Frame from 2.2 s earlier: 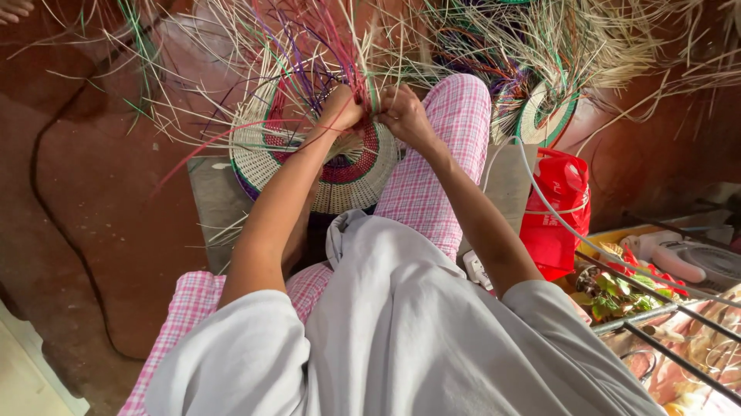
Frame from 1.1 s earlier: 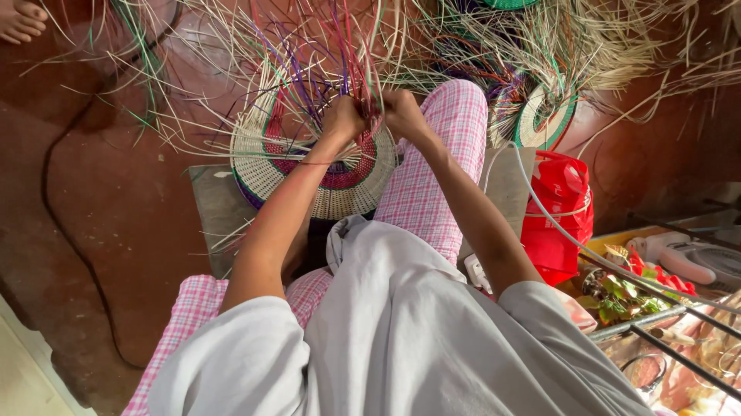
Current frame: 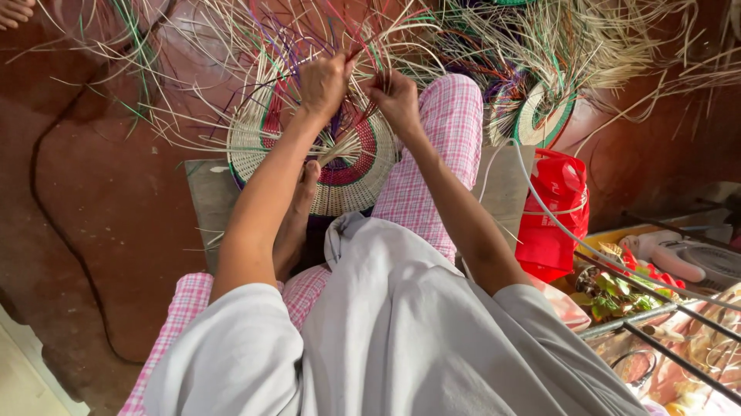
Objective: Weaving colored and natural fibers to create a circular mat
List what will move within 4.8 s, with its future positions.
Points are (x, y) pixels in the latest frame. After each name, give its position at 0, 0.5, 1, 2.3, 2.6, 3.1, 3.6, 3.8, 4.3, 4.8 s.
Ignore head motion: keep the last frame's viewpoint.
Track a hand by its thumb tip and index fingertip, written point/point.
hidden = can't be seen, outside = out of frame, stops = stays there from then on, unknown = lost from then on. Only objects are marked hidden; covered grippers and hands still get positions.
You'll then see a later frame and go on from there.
left hand: (354, 57)/(344, 71) (294, 8)/(284, 10) (380, 133)/(386, 103) (329, 122)/(321, 121) (284, 78)/(285, 85) (136, 28)/(137, 17) (364, 108)/(372, 106) (361, 115)/(387, 98) (368, 97)/(358, 106) (375, 104)/(373, 102)
right hand: (366, 90)/(368, 86) (488, 162)/(491, 153) (471, 197)/(485, 208) (396, 108)/(393, 102) (400, 105)/(393, 106) (398, 107)/(392, 106) (395, 102)/(383, 101) (385, 106)/(376, 102) (380, 102)/(381, 102) (430, 49)/(416, 44)

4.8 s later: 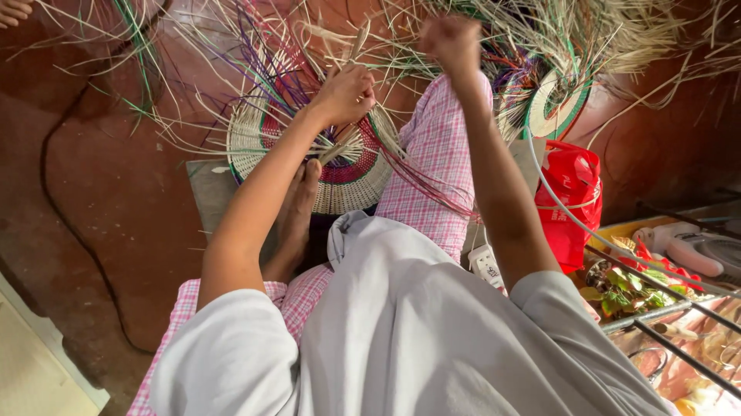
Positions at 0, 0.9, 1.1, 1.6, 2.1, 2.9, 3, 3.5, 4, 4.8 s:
left hand: (374, 99)/(372, 96) (367, 102)/(364, 104) (374, 95)/(370, 96) (373, 89)/(372, 82) (380, 95)/(376, 93) (370, 89)/(370, 97) (367, 91)/(367, 99) (369, 114)/(366, 113) (284, 176)/(280, 179) unknown
right hand: (431, 41)/(416, 36) (370, 117)/(369, 105) (390, 76)/(382, 80) (369, 113)/(369, 99) (433, 41)/(418, 45) (379, 102)/(370, 98) (380, 104)/(370, 99) (377, 107)/(377, 102) (361, 103)/(355, 92) (347, 108)/(348, 113)

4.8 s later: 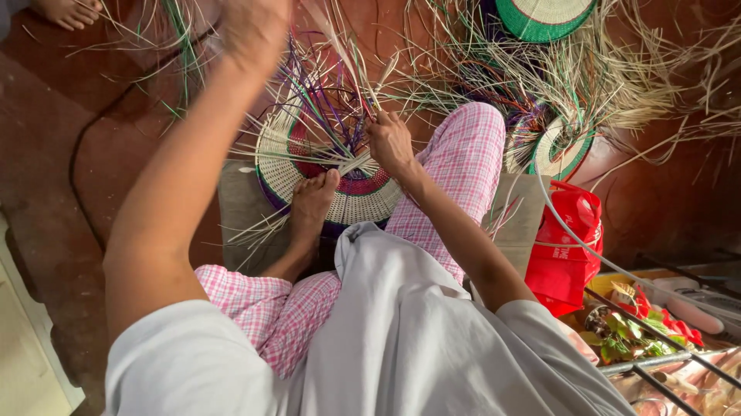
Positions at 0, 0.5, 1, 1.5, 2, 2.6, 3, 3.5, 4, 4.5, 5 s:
right hand: (370, 127)/(370, 133) (371, 144)/(373, 141) (345, 177)/(338, 173) (347, 175)/(333, 170) (366, 129)/(364, 124) (388, 134)/(389, 138) (389, 118)/(384, 115) (392, 124)/(393, 123) (395, 144)/(382, 129) (387, 137)/(387, 123) (372, 139)/(379, 133)

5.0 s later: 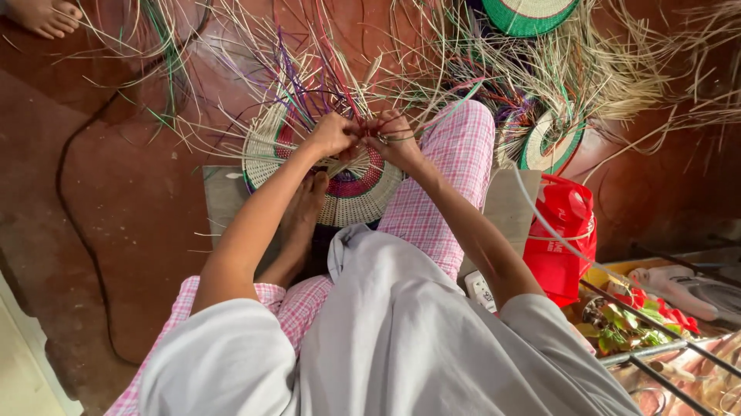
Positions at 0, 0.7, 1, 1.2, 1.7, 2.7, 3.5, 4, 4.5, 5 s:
left hand: (361, 138)/(359, 138) (366, 137)/(368, 140) (367, 139)/(359, 141) (368, 138)/(366, 141) (377, 137)/(370, 142) (368, 128)/(371, 121) (376, 132)/(372, 133) stops
right hand: (362, 138)/(368, 132) (363, 123)/(367, 114) (372, 137)/(375, 131) (364, 124)/(371, 120) (366, 120)/(367, 114) (370, 104)/(371, 101) (368, 117)/(370, 111) (370, 113)/(372, 107) (373, 119)/(378, 116) (376, 121)/(382, 118)

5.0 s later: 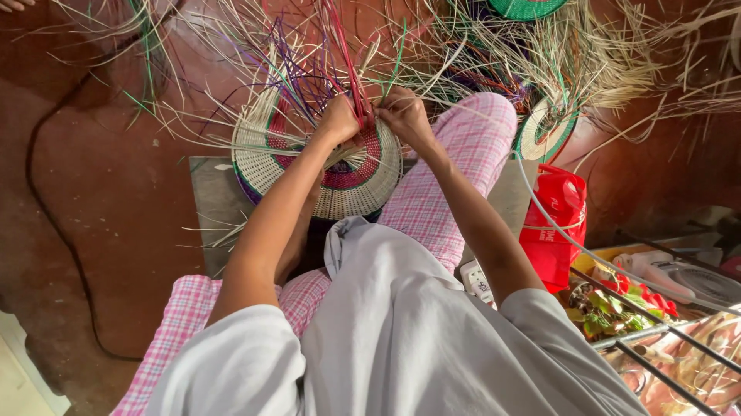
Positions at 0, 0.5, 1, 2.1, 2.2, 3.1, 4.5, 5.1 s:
left hand: (372, 120)/(368, 122) (368, 118)/(367, 120) (370, 122)/(367, 123) (373, 123)/(370, 122) (372, 125)/(371, 121) (361, 109)/(365, 122) (379, 148)/(379, 112) (381, 157)/(383, 123)
right hand: (373, 114)/(379, 110) (372, 124)/(378, 120) (378, 122)/(379, 116) (377, 120)/(379, 117) (379, 121)/(379, 117) (376, 94)/(381, 73) (483, 154)/(487, 151) (430, 131)/(425, 123)

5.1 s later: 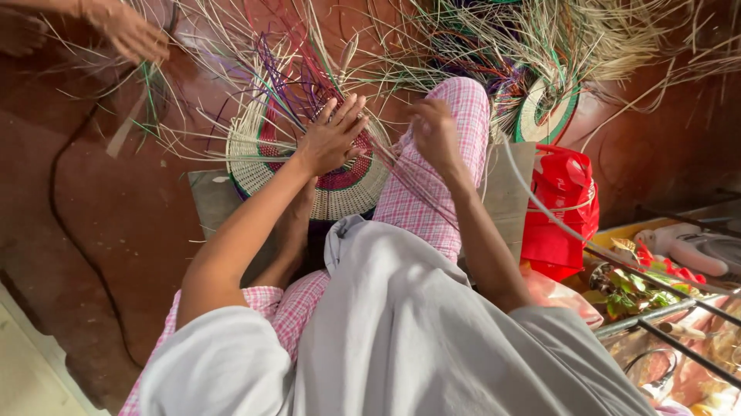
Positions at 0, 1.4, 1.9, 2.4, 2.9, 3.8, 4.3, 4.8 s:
left hand: (366, 152)/(366, 118) (325, 67)/(328, 52) (350, 115)/(365, 94) (343, 101)/(346, 100) (366, 96)/(360, 97) (360, 110)/(353, 109) (357, 79)/(355, 95) (359, 104)/(351, 103)
right hand: (414, 121)/(407, 114) (369, 108)/(368, 102) (362, 97)/(360, 103) (363, 97)/(355, 99) (372, 91)/(363, 92) (370, 121)/(356, 113) (407, 50)/(391, 62) (364, 104)/(358, 103)

